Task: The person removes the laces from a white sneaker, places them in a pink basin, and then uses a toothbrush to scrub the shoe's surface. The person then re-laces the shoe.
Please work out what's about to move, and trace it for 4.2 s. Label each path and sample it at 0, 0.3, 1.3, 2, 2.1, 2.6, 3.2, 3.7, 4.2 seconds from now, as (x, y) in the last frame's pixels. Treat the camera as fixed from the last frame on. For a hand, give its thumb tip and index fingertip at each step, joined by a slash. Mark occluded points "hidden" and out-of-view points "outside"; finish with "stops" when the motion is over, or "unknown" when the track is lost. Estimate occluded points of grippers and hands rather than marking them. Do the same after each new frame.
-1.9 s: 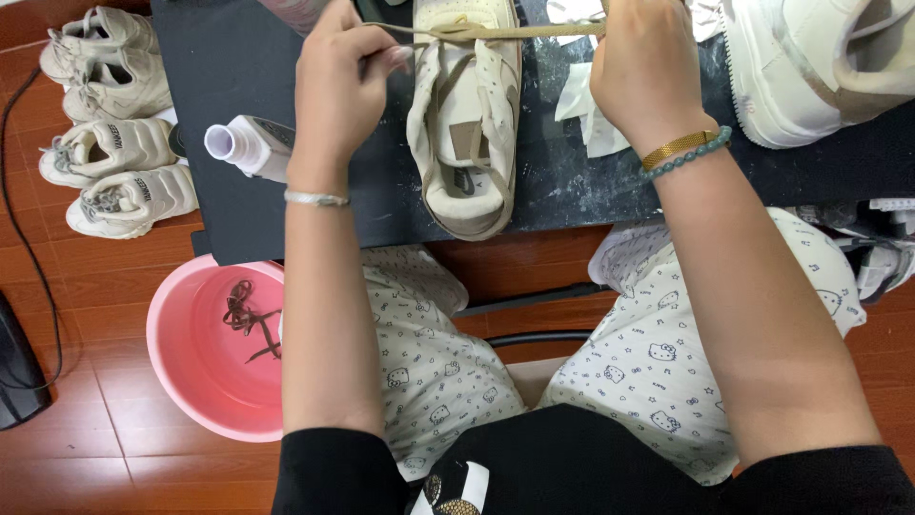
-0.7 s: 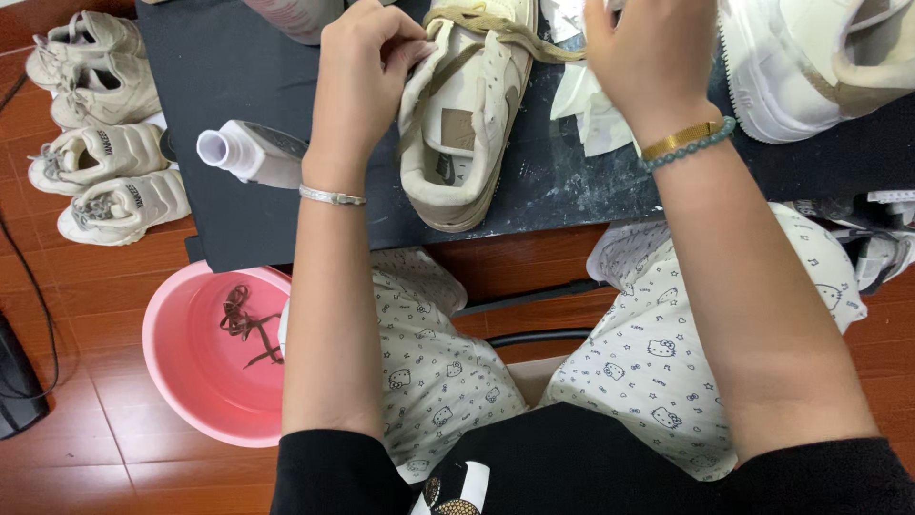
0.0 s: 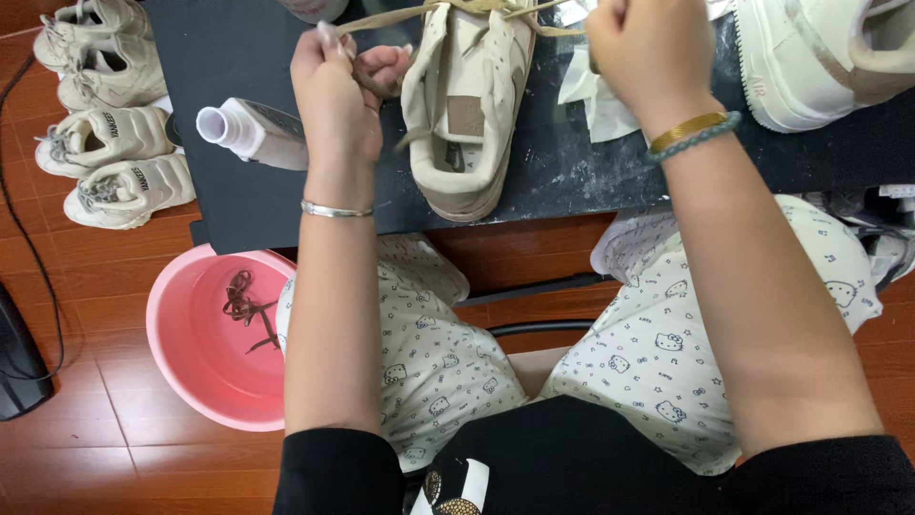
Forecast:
cream-white sneaker with brown tongue label: (472, 74) (472, 74) (524, 99) (532, 126) (532, 126) (532, 126) (532, 126) (541, 136) (548, 142)
tan flat shoelace: (479, 9) (452, 9) (470, 63) (521, 82) (521, 90) (510, 102) (517, 105) (541, 122) (547, 116)
left hand: (325, 24)/(349, 41) (275, 49)/(294, 48) (263, 24)/(281, 66) (497, 388)/(476, 350) (511, 275)/(470, 268) (428, 126)/(411, 144) (500, 126)/(495, 94) (535, 127)/(526, 12) (567, 151)/(550, 11)
right hand: (618, 9)/(621, 33) outside/(696, 17) (583, 122)/(570, 76) (557, 136)/(582, 98) (540, 116)/(558, 74) (518, 119)/(544, 114) (545, 201)/(548, 219) (546, 85)/(546, 76) (557, 104)/(560, 83)

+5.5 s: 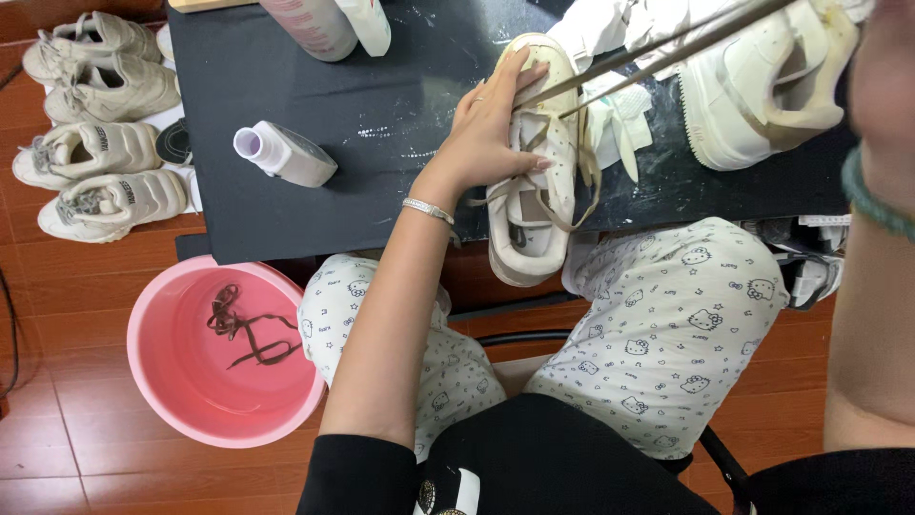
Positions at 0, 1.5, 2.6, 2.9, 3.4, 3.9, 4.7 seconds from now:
cream-white sneaker with brown tongue label: (535, 157) (528, 185) (527, 183) (528, 184) stops
tan flat shoelace: (579, 107) (630, 98) (629, 135) (590, 201) (575, 106) (677, 96) (666, 43)
left hand: (542, 169)/(522, 46) (534, 190)/(520, 76) (533, 188)/(516, 74) (535, 191)/(517, 77) (537, 186)/(516, 73) (533, 186)/(524, 78) (552, 159)/(553, 116)
right hand: (704, 61)/(685, 88) (590, 114)/(700, 38) (712, 80)/(605, 163) (636, 241)/(616, 276) (568, 93)/(565, 94) (775, 42)/(680, 104) outside

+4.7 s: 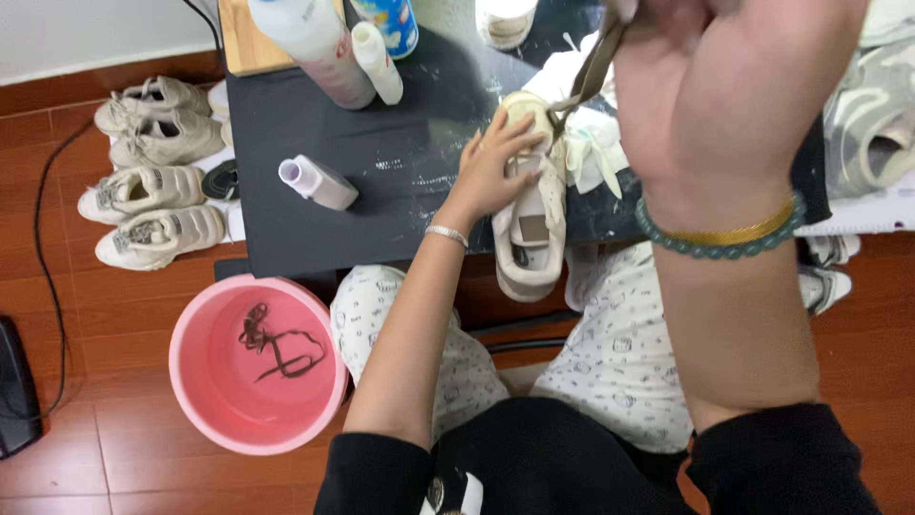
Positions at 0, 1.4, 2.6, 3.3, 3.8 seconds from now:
cream-white sneaker with brown tongue label: (529, 196) (495, 188) (495, 188) (495, 188) (392, 195)
tan flat shoelace: (593, 64) (469, 182) (374, 250) (251, 435) (251, 435)
left hand: (542, 174)/(542, 139) (441, 183)/(446, 158) (367, 279)/(366, 277) (386, 287)/(360, 291) (384, 245)/(375, 258)
right hand: outside/(630, 1) (495, 202)/(487, 175) (425, 234)/(405, 207) (473, 253)/(488, 186) (458, 262)/(448, 211)

